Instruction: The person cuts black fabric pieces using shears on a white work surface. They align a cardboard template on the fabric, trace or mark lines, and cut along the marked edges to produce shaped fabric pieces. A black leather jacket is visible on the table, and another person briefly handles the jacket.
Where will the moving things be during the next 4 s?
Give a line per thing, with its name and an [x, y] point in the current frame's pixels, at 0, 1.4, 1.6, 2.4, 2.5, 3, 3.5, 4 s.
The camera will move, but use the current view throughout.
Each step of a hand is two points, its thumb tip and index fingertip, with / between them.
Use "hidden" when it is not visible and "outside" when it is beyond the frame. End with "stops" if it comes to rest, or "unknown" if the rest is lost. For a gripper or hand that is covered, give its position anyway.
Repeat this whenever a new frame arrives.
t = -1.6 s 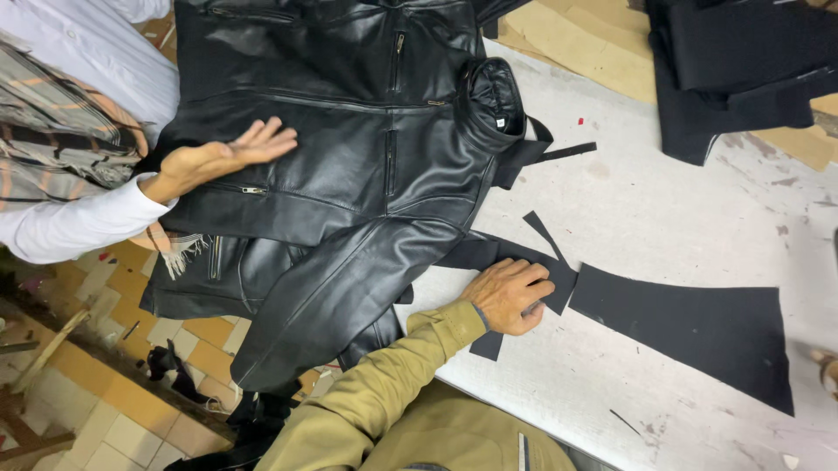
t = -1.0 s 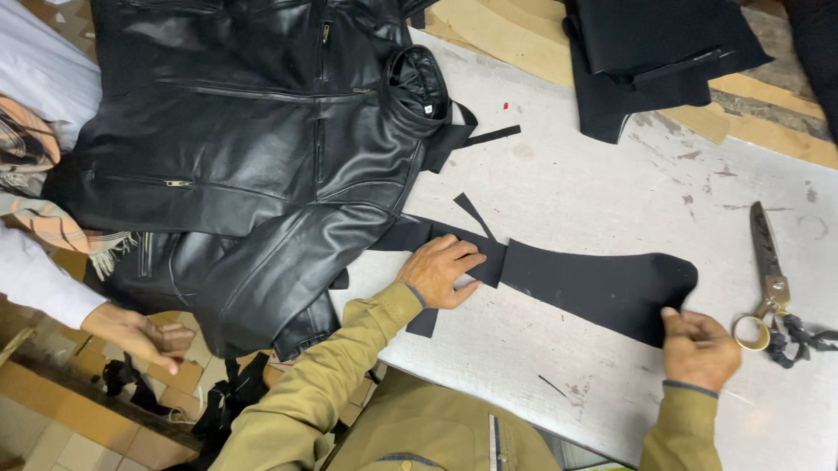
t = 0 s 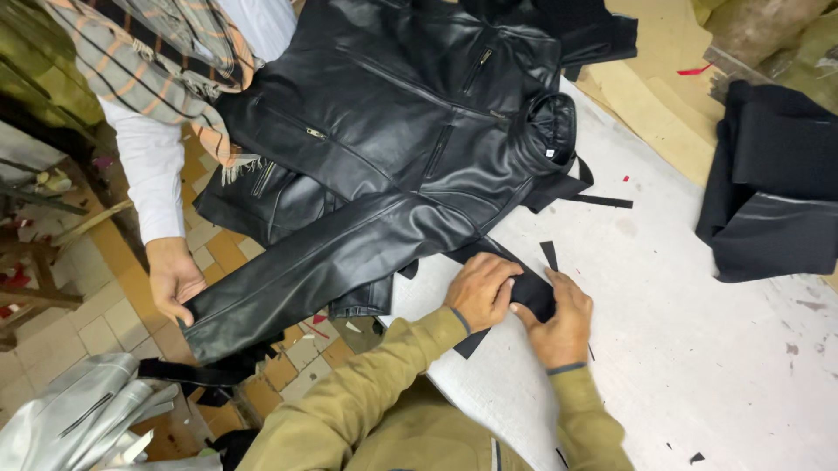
long black fabric strip: [553, 187] [553, 187] [571, 168] [540, 353] [526, 350] [607, 376] [562, 338] [539, 318]
black fabric offcut with white selvage edge: [517, 281] outside outside outside stops
left hand: [510, 287]/[518, 273] [543, 264]/[568, 248] [556, 204]/[584, 173] [569, 437]/[591, 430] [558, 458]/[587, 420] [515, 297]/[528, 289] [474, 197]/[475, 198] [389, 195]/[388, 189]
right hand: [523, 303]/[548, 273] outside unknown

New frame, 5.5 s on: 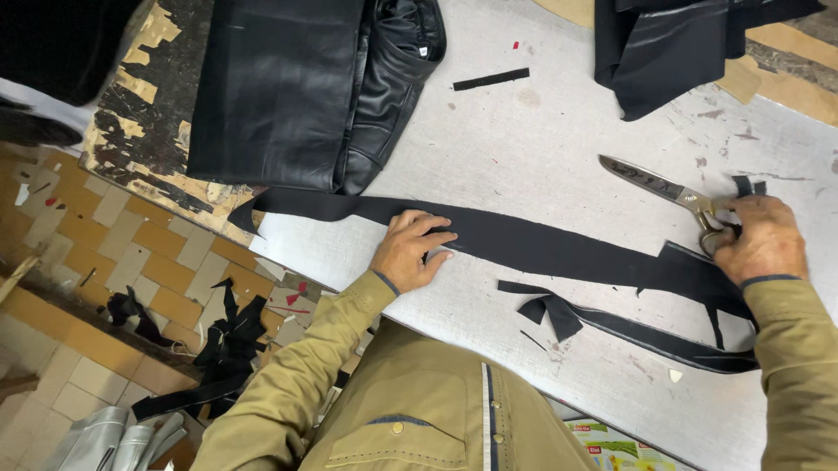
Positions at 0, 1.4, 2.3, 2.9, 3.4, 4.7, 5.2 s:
brass-handled shears: [687, 199] [591, 409] [596, 318] [584, 329] [572, 391] [459, 389] [458, 362]
long black fabric strip: [524, 242] [540, 249] [528, 244] [524, 245] [537, 247] [492, 261] [492, 264]
left hand: [448, 254]/[453, 240] [449, 238]/[450, 230] [449, 240]/[449, 236] [443, 244]/[443, 240] [460, 254]/[464, 243] [412, 314]/[417, 323] [405, 324]/[411, 320]
right hand: [721, 229]/[724, 204] [600, 396]/[580, 407] [595, 350]/[572, 374] [570, 352]/[568, 377] [580, 420]/[565, 451] [459, 431]/[466, 443] [457, 400]/[470, 418]

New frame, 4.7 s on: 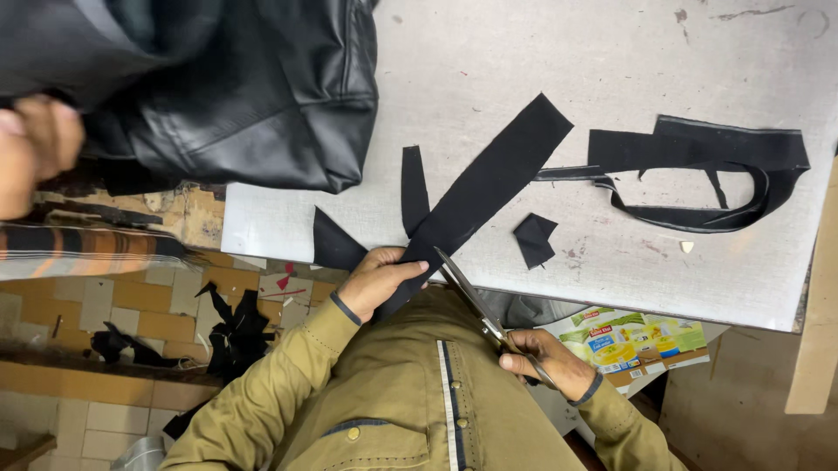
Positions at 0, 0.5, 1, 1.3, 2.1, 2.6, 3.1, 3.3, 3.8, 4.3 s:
brass-handled shears: [487, 321] [478, 296] [541, 247] [619, 52] [609, 59] stops
long black fabric strip: [487, 186] [488, 189] [501, 184] [516, 172] outside outside hidden hidden hidden hidden
black fabric offcut with white selvage edge: [773, 177] [773, 177] [773, 177] [773, 177] [773, 177] [796, 179] [735, 168] [696, 155] [616, 197] [592, 200]
boot-shaped black fabric offcut: [340, 246] [339, 248] [360, 168] [354, 196] stops
left hand: [422, 264]/[429, 271] [417, 276]/[422, 270] [406, 183]/[382, 135] [493, 188]/[474, 144] outside [604, 242]/[658, 182] [543, 213]/[553, 196] [565, 227]/[579, 176] [600, 190]/[613, 143] [473, 193]/[478, 176]
right hand: [500, 359]/[508, 367] [490, 332]/[505, 344] [548, 292]/[572, 303] [627, 105]/[648, 96] [590, 209]/[603, 185] [629, 224]/[639, 201] [744, 172]/[775, 147] [768, 167]/[778, 163] [829, 180]/[829, 179] [796, 132]/[783, 135]

